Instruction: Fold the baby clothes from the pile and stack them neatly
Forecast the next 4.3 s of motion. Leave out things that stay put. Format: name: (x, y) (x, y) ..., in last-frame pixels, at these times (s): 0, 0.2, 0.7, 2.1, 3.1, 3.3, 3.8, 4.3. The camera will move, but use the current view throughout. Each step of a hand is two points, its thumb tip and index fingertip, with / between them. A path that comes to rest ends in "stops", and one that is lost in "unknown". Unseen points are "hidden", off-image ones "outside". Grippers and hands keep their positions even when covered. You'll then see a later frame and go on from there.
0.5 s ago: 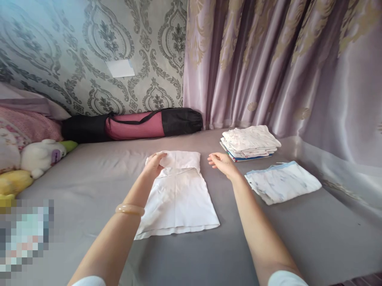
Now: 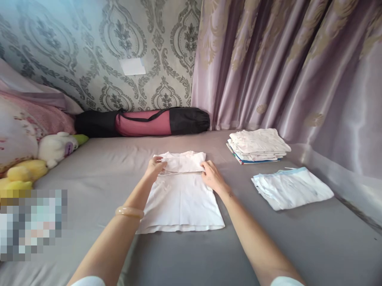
left hand: (167, 163)/(165, 159) (164, 164)/(161, 159) (161, 163)/(165, 158) (170, 164)/(166, 156) (164, 181)/(161, 167) (146, 189)/(145, 178) (140, 216)/(137, 205) (140, 216)/(139, 205)
right hand: (205, 172)/(200, 167) (206, 173)/(199, 168) (206, 174)/(200, 170) (193, 160)/(196, 151) (191, 171)/(188, 161) (209, 177)/(207, 170) (214, 209)/(214, 203) (213, 214)/(213, 207)

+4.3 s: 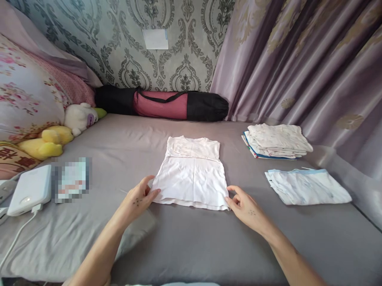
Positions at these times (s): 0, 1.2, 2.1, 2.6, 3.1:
white baby shirt: (192, 174) (194, 158) (195, 150) stops
left hand: (159, 189)/(156, 179) (164, 150)/(165, 152) (173, 136)/(173, 138) (168, 148)/(162, 151) (169, 161)/(163, 159)
right hand: (226, 198)/(225, 192) (231, 162)/(226, 161) (221, 139)/(220, 140) (221, 144)/(221, 151) (216, 160)/(223, 164)

